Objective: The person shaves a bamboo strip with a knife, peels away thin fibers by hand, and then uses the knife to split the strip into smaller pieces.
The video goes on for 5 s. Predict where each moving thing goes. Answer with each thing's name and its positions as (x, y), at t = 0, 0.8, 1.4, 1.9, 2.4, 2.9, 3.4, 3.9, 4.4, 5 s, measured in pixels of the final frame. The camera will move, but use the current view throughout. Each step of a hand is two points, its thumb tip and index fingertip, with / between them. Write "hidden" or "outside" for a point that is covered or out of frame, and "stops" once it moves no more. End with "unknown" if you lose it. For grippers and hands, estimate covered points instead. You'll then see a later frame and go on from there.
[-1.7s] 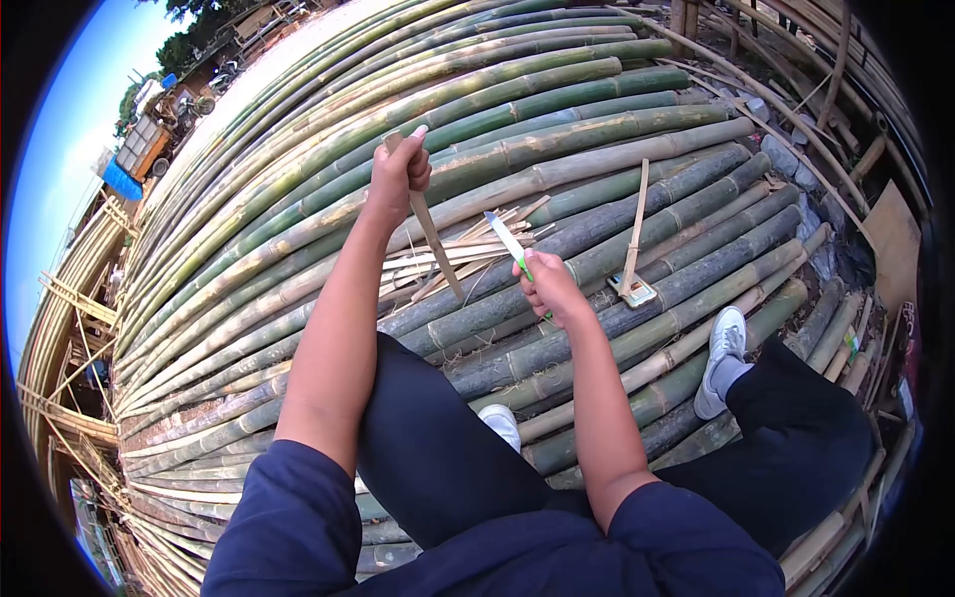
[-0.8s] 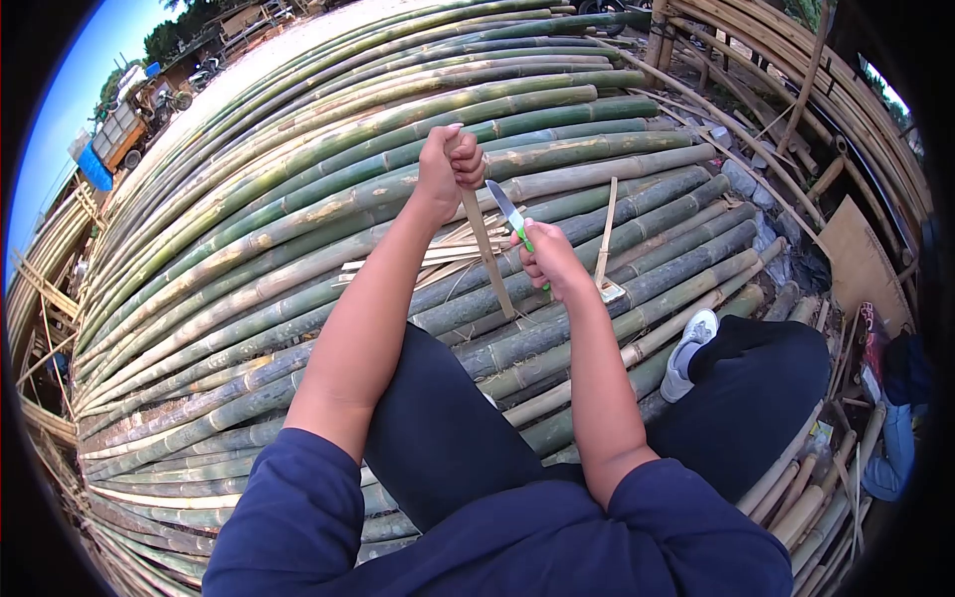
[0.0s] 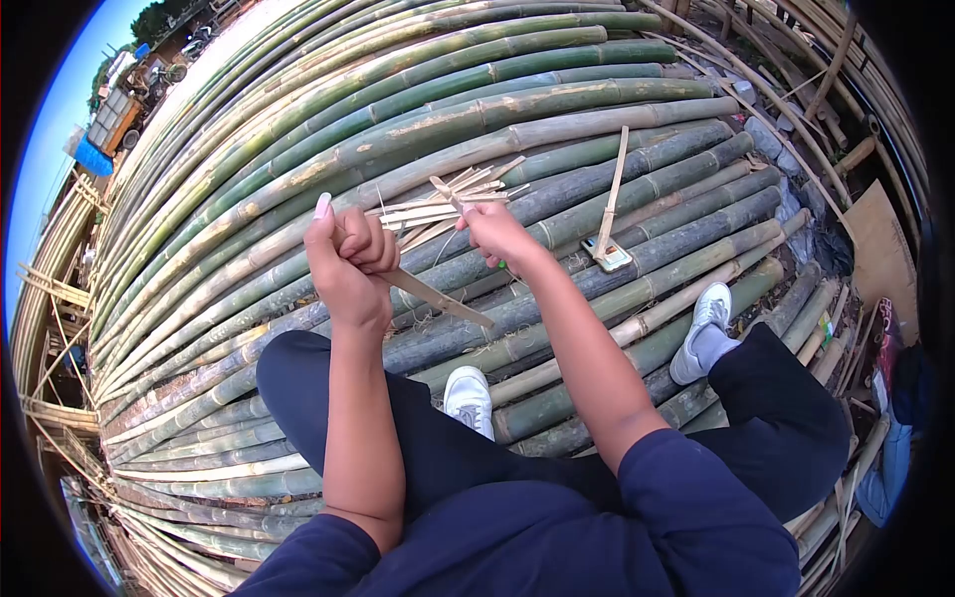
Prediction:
flat bamboo strip: (412, 285) (407, 271) (386, 279) (400, 274) (396, 273) (394, 273) (399, 270) (408, 268) (399, 265) (411, 269)
green-handled knife: (461, 210) (480, 229) (450, 244) (442, 262) (454, 303) (448, 306) (460, 322) (457, 308) (433, 292) (453, 316)
left hand: (318, 202)/(342, 255) (317, 191)/(338, 245) (311, 239)/(336, 280) (332, 212)/(349, 248) (333, 203)/(353, 243) (333, 208)/(351, 247) (328, 201)/(347, 238) (340, 197)/(355, 234) (340, 199)/(357, 239) (366, 195)/(377, 236)
right hand: (465, 209)/(462, 228) (485, 228)/(481, 248) (459, 248)/(459, 272) (446, 263)/(450, 283) (453, 301)/(462, 309) (449, 313)/(456, 321) (456, 326)/(460, 334) (457, 315)/(462, 325) (439, 302)/(443, 314) (455, 320)/(461, 333)

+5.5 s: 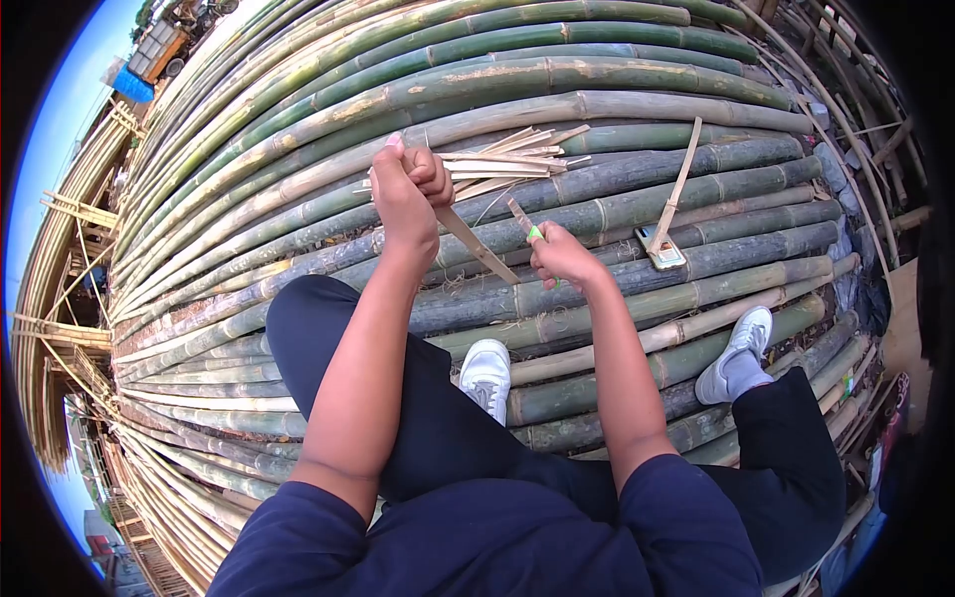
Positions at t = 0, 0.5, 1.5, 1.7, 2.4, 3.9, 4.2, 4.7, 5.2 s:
flat bamboo strip: (458, 227) (451, 219) (454, 228) (452, 228) (456, 227) (452, 239) (437, 243) stops
green-handled knife: (531, 230) (499, 239) (497, 250) (508, 263) (503, 267) (506, 290) (488, 268) (484, 271) (495, 279)
left hand: (392, 138)/(407, 186) (380, 125)/(401, 170) (384, 134)/(401, 174) (377, 131)/(396, 171) (389, 127)/(408, 167) (395, 139)/(408, 184) (371, 163)/(386, 205) stops
right hand: (530, 237)/(533, 246) (506, 245)/(513, 260) (504, 263)/(511, 273) (513, 269)/(519, 279) (501, 287)/(511, 285) (503, 301)/(511, 307) (490, 281)/(498, 288) (482, 283)/(492, 298) (493, 288)/(495, 298)

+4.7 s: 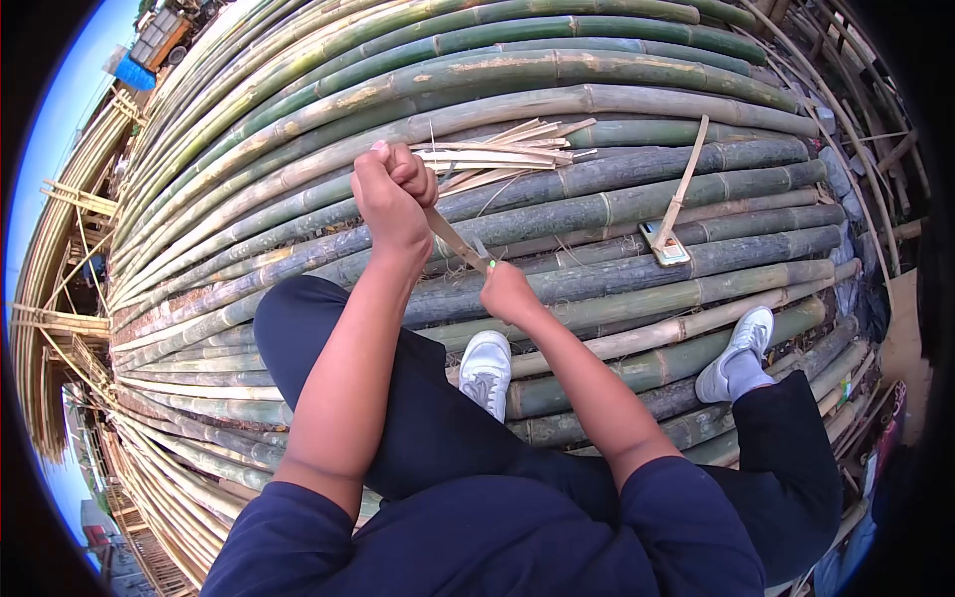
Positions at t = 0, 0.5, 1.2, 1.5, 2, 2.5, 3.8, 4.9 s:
flat bamboo strip: (442, 228) (444, 232) (447, 230) (450, 231) (451, 241) (460, 224) (466, 209) (489, 216)
green-handled knife: (488, 261) (498, 270) (496, 256) (510, 287) (497, 297) (502, 247) (525, 258) (530, 250)
left hand: (377, 144)/(392, 185) (372, 142)/(390, 183) (380, 143)/(396, 184) (386, 141)/(402, 185) (394, 144)/(408, 186) (396, 150)/(411, 193) (390, 125)/(405, 165) (435, 121)/(442, 170)
right hand: (485, 274)/(495, 289) (496, 279)/(498, 289) (495, 269)/(500, 286) (504, 304)/(507, 310) (493, 300)/(501, 312) (506, 252)/(508, 270) (524, 269)/(528, 275) (532, 258)/(532, 268)

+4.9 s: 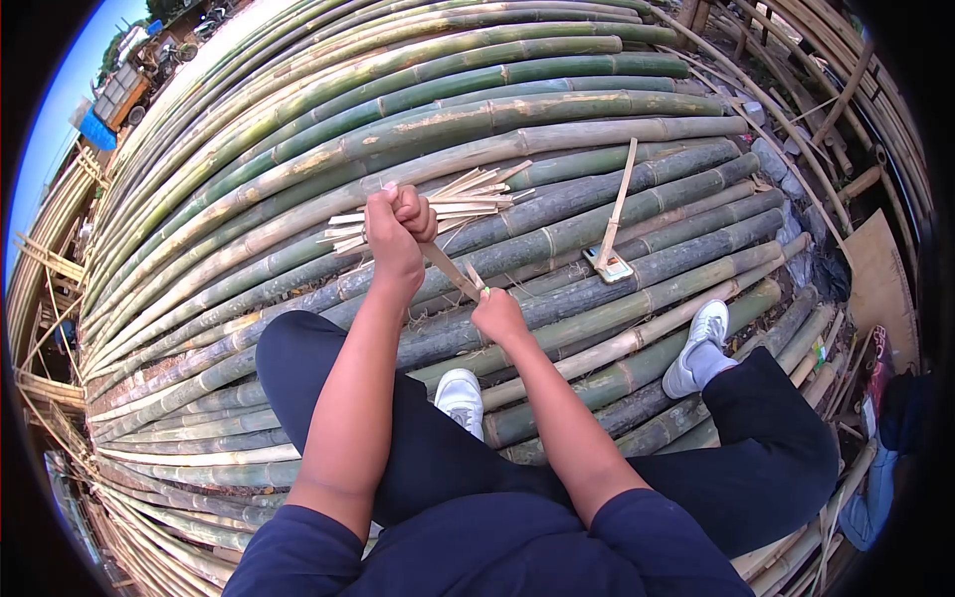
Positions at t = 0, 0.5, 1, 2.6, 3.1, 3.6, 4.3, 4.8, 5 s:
flat bamboo strip: (439, 257) (439, 256) (443, 252) hidden (462, 255) (463, 257) (465, 253) (429, 159) (448, 156)
green-handled knife: (482, 288) (483, 296) (486, 289) (493, 290) (494, 290) (494, 291) (496, 288) (547, 248) (554, 243)
right hand: (484, 294)/(486, 304) (478, 319)/(484, 317) (491, 308)/(495, 317) (496, 297)/(503, 312) (496, 297)/(505, 312) (496, 297)/(505, 312) (496, 295)/(506, 310) (544, 257)/(550, 271) (553, 250)/(560, 266)

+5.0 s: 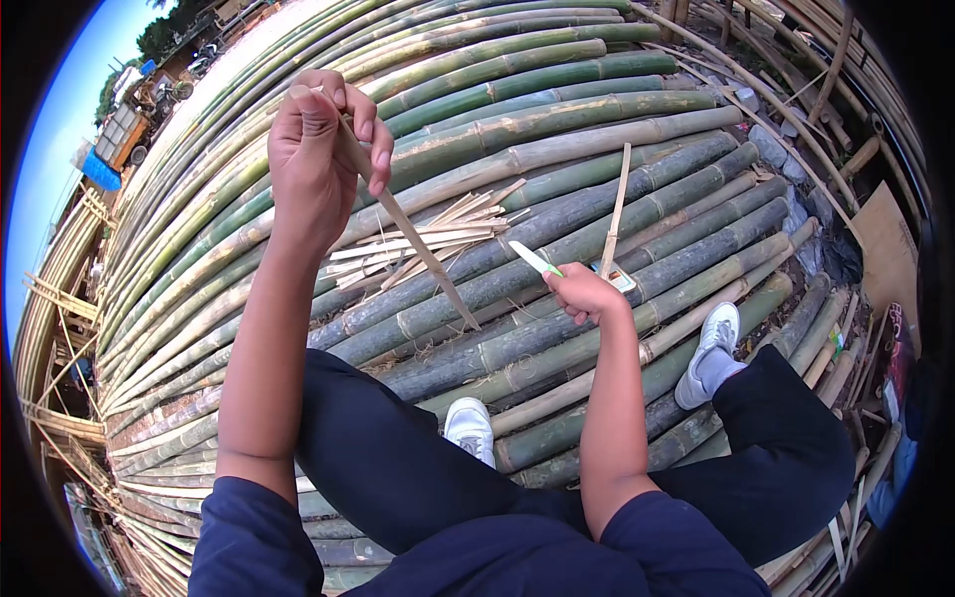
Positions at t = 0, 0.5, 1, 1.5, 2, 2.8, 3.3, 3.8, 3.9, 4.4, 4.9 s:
flat bamboo strip: (397, 213) (402, 212) (402, 214) (405, 220) (402, 222) (400, 219) (426, 240) (441, 253) (443, 255) (449, 258) (454, 261)
green-handled knife: (546, 269) (516, 284) (509, 285) stops
left hand: (301, 86)/(342, 103) (300, 136)/(360, 149) (310, 142)/(370, 164) (325, 144)/(356, 186) (322, 145)/(382, 188) (313, 145)/(390, 190) (337, 163)/(369, 213) (375, 161)/(397, 215) (379, 163)/(401, 217) unknown
right hand: (545, 275)/(554, 291) (515, 289)/(522, 304) (506, 291)/(515, 303) stops

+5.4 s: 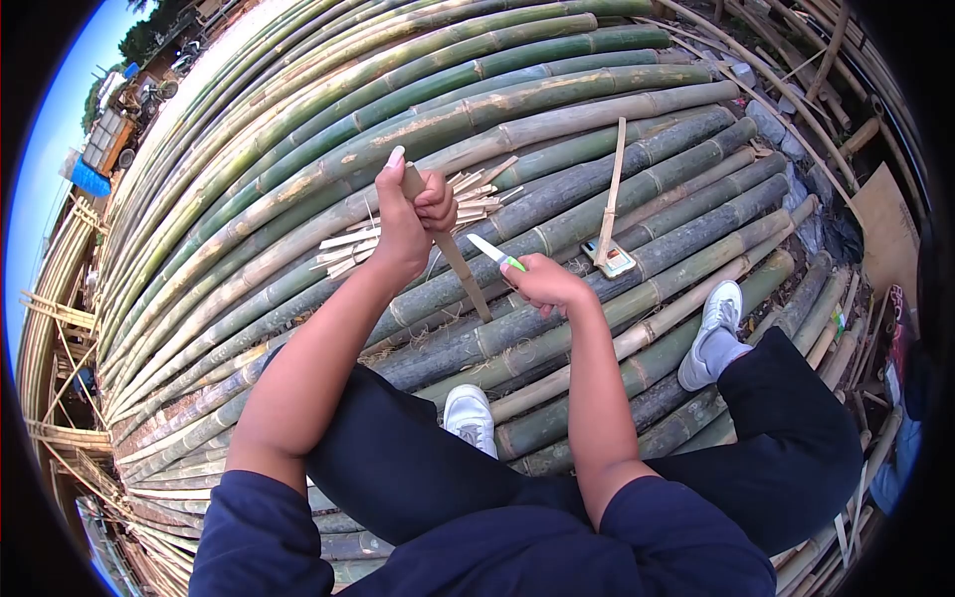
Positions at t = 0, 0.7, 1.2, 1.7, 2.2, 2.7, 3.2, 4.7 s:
flat bamboo strip: (446, 245) (459, 247) (456, 245) (448, 235) (447, 236) (442, 235) (427, 235) (360, 327)
green-handled knife: (504, 260) (508, 192) (499, 205) (463, 207) (467, 208) (462, 205) (491, 199) (491, 227)
left hand: (395, 150)/(414, 205) (453, 153)/(486, 171) (451, 157)/(487, 179) (417, 142)/(468, 171) (415, 143)/(466, 173) (406, 141)/(463, 170) (380, 128)/(448, 156) (233, 270)/(281, 320)
right hand: (503, 269)/(515, 284) (516, 210)/(509, 218) (507, 217)/(495, 226) (831, 406)/(740, 444) outside/(739, 585) (555, 207)/(541, 222) (500, 221)/(493, 225) (497, 239)/(492, 238)

